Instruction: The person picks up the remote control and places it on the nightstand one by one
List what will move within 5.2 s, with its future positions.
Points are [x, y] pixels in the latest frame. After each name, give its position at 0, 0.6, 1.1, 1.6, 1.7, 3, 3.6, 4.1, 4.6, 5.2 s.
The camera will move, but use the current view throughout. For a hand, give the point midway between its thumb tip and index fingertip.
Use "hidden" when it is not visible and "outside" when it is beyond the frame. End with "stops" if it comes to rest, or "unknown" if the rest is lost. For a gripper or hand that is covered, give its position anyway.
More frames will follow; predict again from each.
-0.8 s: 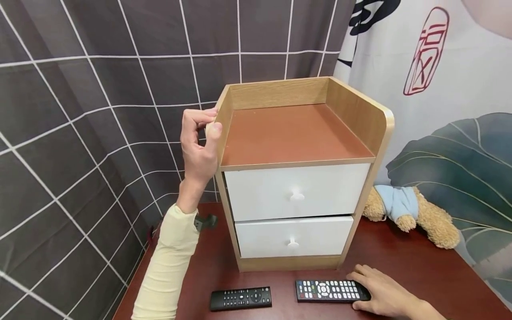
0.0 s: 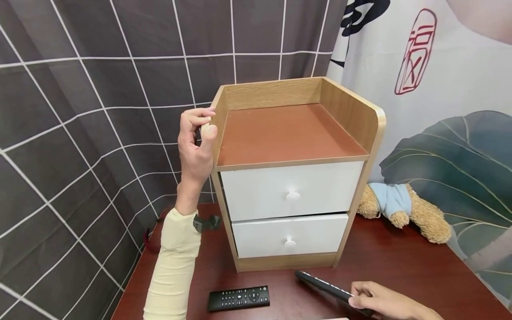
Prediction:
black remote with white buttons: [335, 292] [328, 290] [328, 224] [313, 112] [311, 104] [326, 131] stops
right hand: [361, 304] [360, 300] [367, 252] [342, 140] [336, 127] [343, 123] [380, 161] [370, 226] [365, 265] [357, 308]

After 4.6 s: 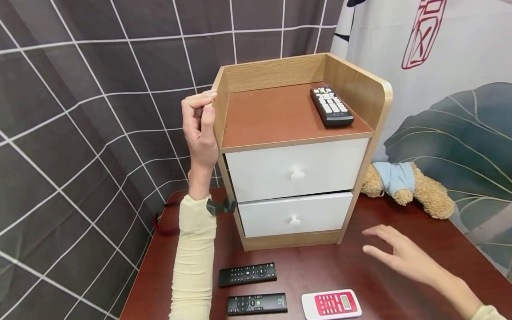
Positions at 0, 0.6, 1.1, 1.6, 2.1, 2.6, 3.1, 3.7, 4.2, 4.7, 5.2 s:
white and red remote: [332, 304] [332, 304] [330, 302] [326, 301] [319, 297] [318, 278] [316, 236] [292, 92] [281, 81] [291, 109] [291, 109]
right hand: [368, 244] [360, 285] [348, 305] [345, 309] [345, 304] [341, 288] [339, 248] [323, 126] [306, 100] [301, 118] [295, 120]

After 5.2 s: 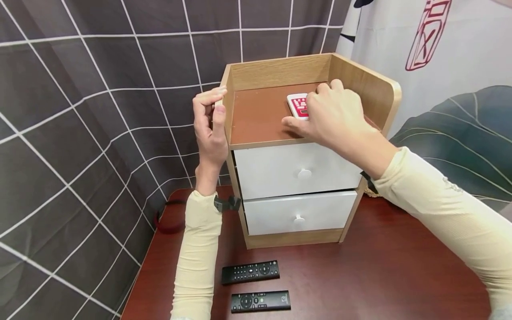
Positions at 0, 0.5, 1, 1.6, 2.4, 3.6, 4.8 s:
black remote with small dark buttons: [250, 272] [250, 272] [250, 272] [250, 272] [252, 272] [261, 271] [288, 245]
right hand: [305, 119] [291, 144] [279, 208] [281, 262] [274, 274] [285, 274] [320, 251]

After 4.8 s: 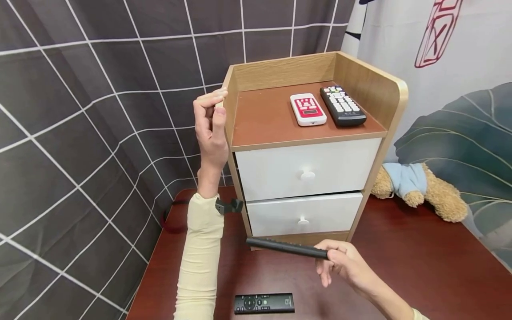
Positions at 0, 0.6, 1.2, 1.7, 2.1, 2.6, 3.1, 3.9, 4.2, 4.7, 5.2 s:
black remote with small dark buttons: [290, 248] [320, 151] [280, 101] [272, 116] [270, 117] [274, 113] stops
right hand: [322, 255] [356, 180] [301, 121] [281, 129] [278, 131] [283, 128] [292, 140] [300, 261] [291, 293] [287, 307] [282, 316]

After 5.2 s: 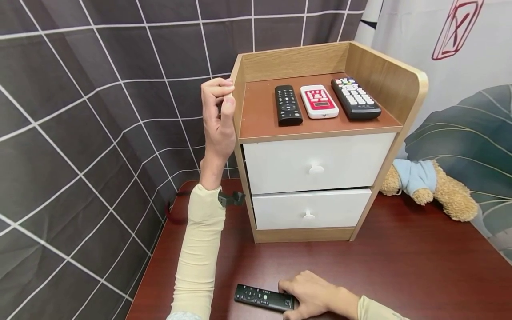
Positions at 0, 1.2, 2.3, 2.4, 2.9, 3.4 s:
slim black remote with green button: [265, 299] [274, 254] [259, 88] [254, 91] [252, 102] [260, 106]
right hand: [287, 310] [303, 272] [269, 97] [262, 100] [263, 107] [281, 89]

